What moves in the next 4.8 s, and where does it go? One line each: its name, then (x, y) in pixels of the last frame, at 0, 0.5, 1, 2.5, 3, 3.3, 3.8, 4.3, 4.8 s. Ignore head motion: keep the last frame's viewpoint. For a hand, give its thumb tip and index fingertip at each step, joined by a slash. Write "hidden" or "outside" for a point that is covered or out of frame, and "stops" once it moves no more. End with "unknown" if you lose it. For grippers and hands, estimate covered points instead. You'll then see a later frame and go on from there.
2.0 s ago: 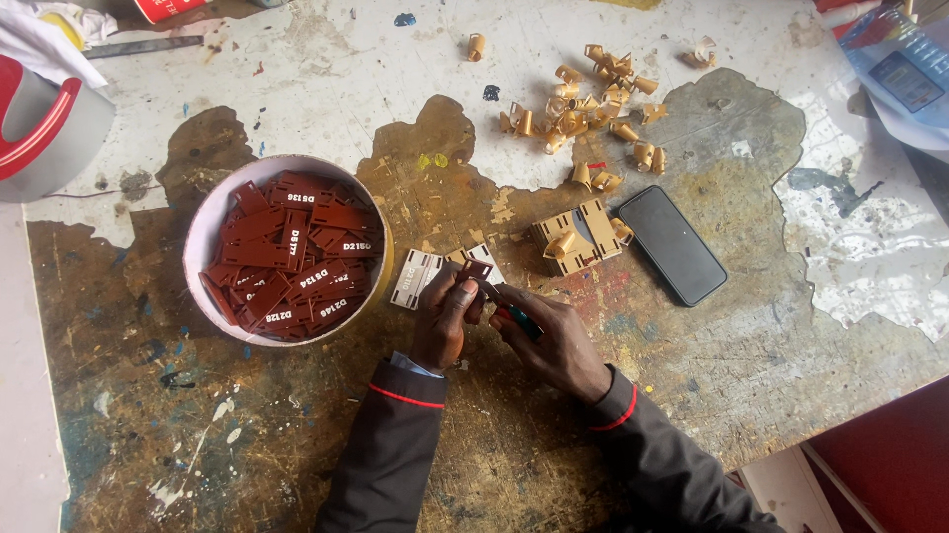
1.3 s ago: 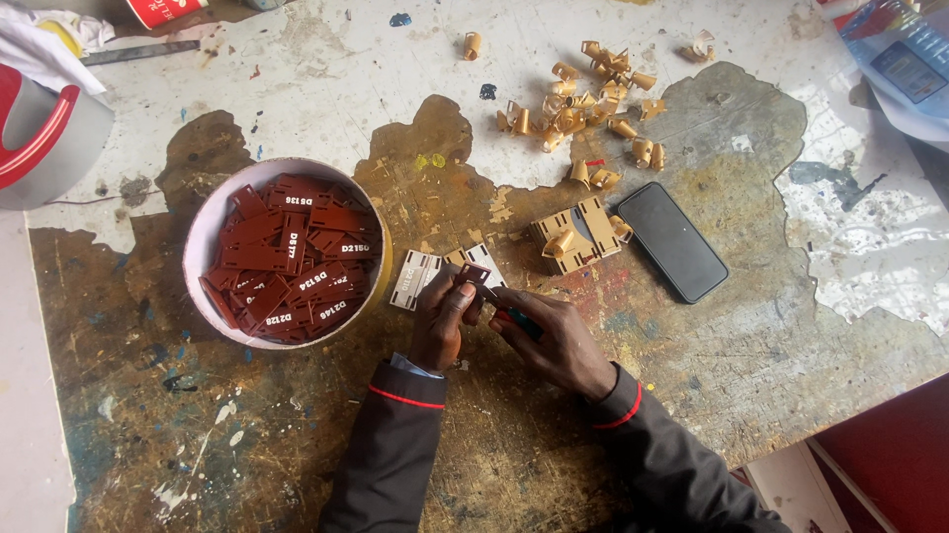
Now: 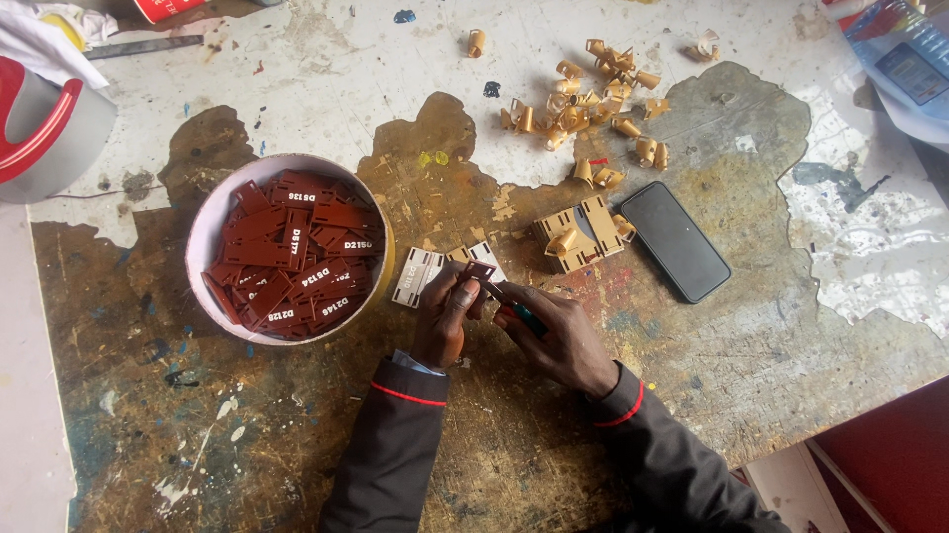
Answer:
teal and red utility knife: (522, 314) (521, 313) (528, 309) (563, 300) stops
dark red tag marked D5 123: (472, 278) (471, 276) (469, 270) (513, 302) (512, 296) (504, 304) (511, 298) stops
left hand: (474, 281)/(489, 284) (475, 283)/(490, 282) (460, 267)/(481, 281) (478, 285)/(485, 248) (506, 306)/(504, 257) (474, 274)/(490, 275) (502, 299)/(504, 285) (430, 269)/(487, 297) (413, 276)/(483, 243)
right hand: (500, 320)/(494, 293) (500, 321)/(491, 296) (502, 317)/(498, 290) (535, 286)/(544, 273) (530, 287)/(542, 271) (526, 290)/(536, 275) (529, 287)/(538, 275) (534, 281)/(544, 268) (536, 282)/(545, 269)

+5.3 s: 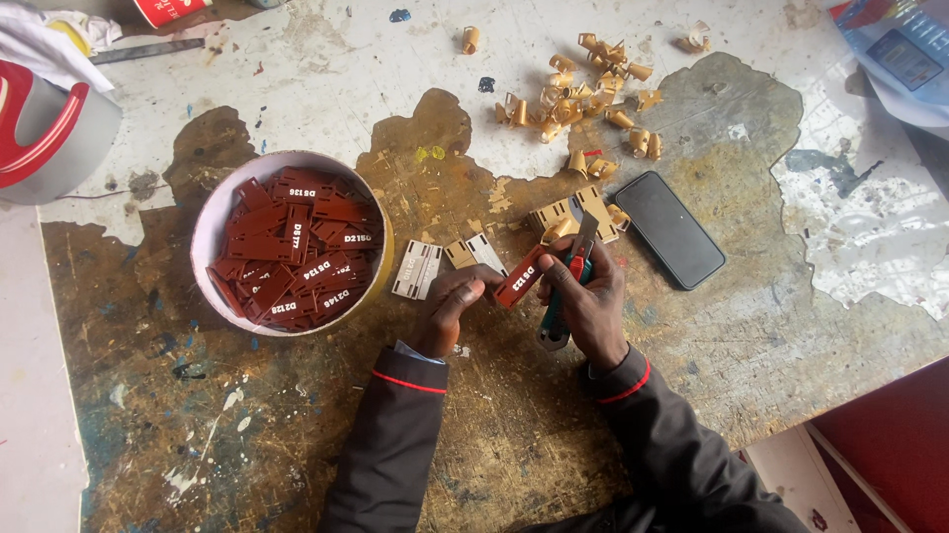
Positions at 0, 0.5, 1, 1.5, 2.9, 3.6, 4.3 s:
teal and red utility knife: (568, 281) (554, 286) stops
dark red tag marked D5 123: (522, 277) (518, 286) (490, 267) (491, 278) (443, 248) (411, 234) (340, 258)
left hand: (478, 284)/(506, 285) (507, 296)/(507, 280) (508, 285)/(483, 243) (455, 256)/(463, 259) (414, 246)/(425, 254) (365, 245)/(396, 246) (324, 243)/(305, 222)
right hand: (541, 260)/(551, 250) (521, 275)/(530, 254) (511, 285)/(517, 260) (511, 285)/(517, 259) (517, 278)/(526, 265) stops

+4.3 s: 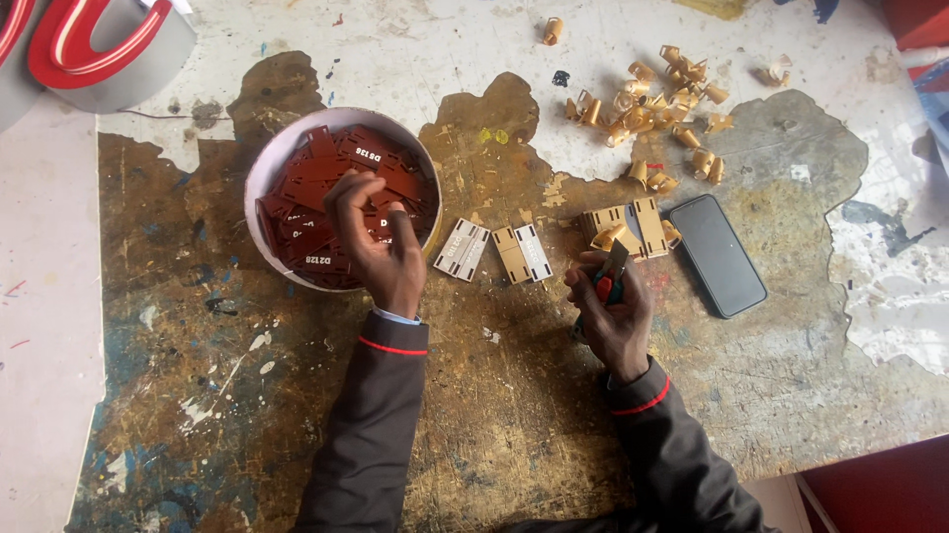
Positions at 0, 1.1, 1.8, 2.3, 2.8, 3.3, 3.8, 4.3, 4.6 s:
teal and red utility knife: (603, 287) (601, 289) (581, 327) (566, 332) stops
left hand: (391, 205)/(382, 180) (504, 238)/(514, 208) (524, 244)/(486, 205) (525, 243)/(486, 196) (524, 245)/(487, 196) (523, 247)/(490, 201) stops
right hand: (570, 274)/(581, 259) (566, 279)/(578, 263) (544, 261)/(540, 290) (543, 264)/(535, 273) stops

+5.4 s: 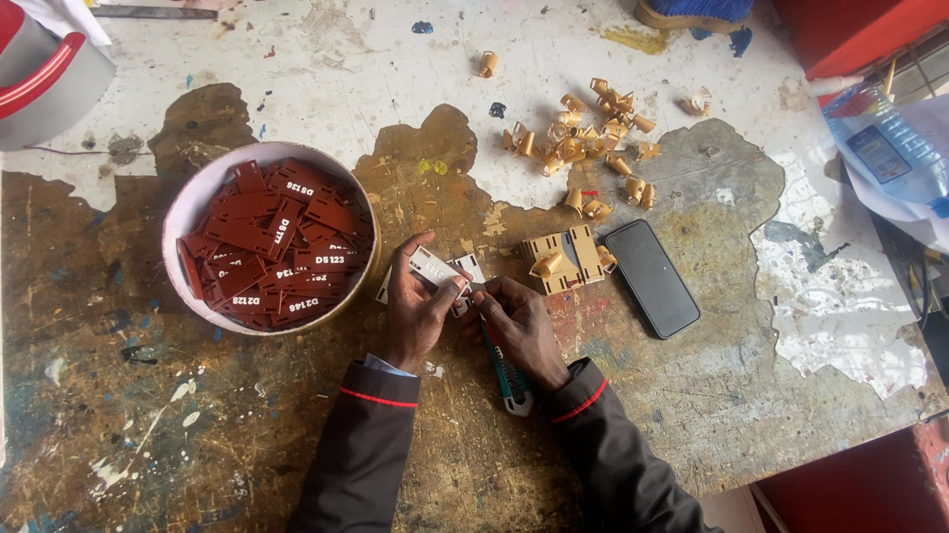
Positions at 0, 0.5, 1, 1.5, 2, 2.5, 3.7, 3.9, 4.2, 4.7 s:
teal and red utility knife: (503, 366) (503, 365) (503, 367) (503, 366) (503, 366) (503, 367) (504, 365) (496, 368) (504, 344) (511, 338)
dark red numbered tag: (439, 271) (440, 272) (444, 272) (450, 273) (453, 274) (455, 274) (457, 272) (443, 266) (438, 262) (465, 280)
tan and white curled backing paper: hidden hidden hidden hidden hidden hidden (448, 271) (432, 273) (427, 271) (464, 283)
left hand: (461, 280)/(431, 236) (459, 279)/(438, 238) (460, 279)/(440, 242) (456, 272)/(451, 245) (455, 274)/(455, 254) (455, 274)/(458, 256) (459, 276)/(463, 252) (431, 264)/(428, 239) (424, 257)/(423, 233) (470, 294)/(460, 230)
right hand: (472, 296)/(465, 305) (472, 295)/(467, 305) (471, 298)/(465, 307) (469, 299)/(464, 307) (470, 304)/(465, 313) (470, 307)/(465, 314) (470, 316)/(464, 318) (459, 339)/(455, 317) (477, 310)/(484, 290) (481, 300)/(493, 284)

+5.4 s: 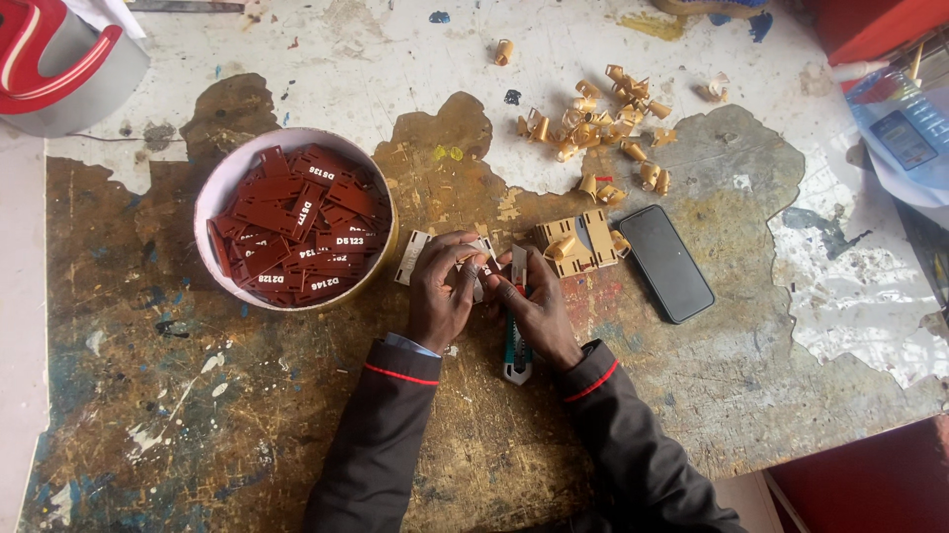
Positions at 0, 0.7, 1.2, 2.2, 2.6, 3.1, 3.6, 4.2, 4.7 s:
teal and red utility knife: (517, 321) (518, 323) (519, 321) (519, 320) (522, 317) (531, 307) (502, 278) (492, 280) (487, 280)
dark red numbered tag: (480, 264) (486, 274) (491, 269) (490, 258) (491, 246) (468, 235) (462, 235) (456, 227) (450, 227)
tan and white curled backing paper: (472, 252) (467, 253) (439, 238) (487, 171) stops
left hand: (481, 256)/(482, 259) (467, 256)/(471, 257) (433, 245)/(434, 239) (486, 251)/(460, 199) (486, 254)/(493, 244) (469, 245)/(468, 214) (460, 242)/(463, 214) (445, 235)/(449, 208) (446, 231)/(452, 211)
right hand: (488, 280)/(497, 264) (495, 280)/(504, 263) (497, 279)/(503, 261) (498, 274)/(506, 252) (499, 271)/(506, 246) (528, 276)/(548, 235) (490, 289)/(499, 246) (487, 287)/(488, 245) (482, 291)/(480, 247)

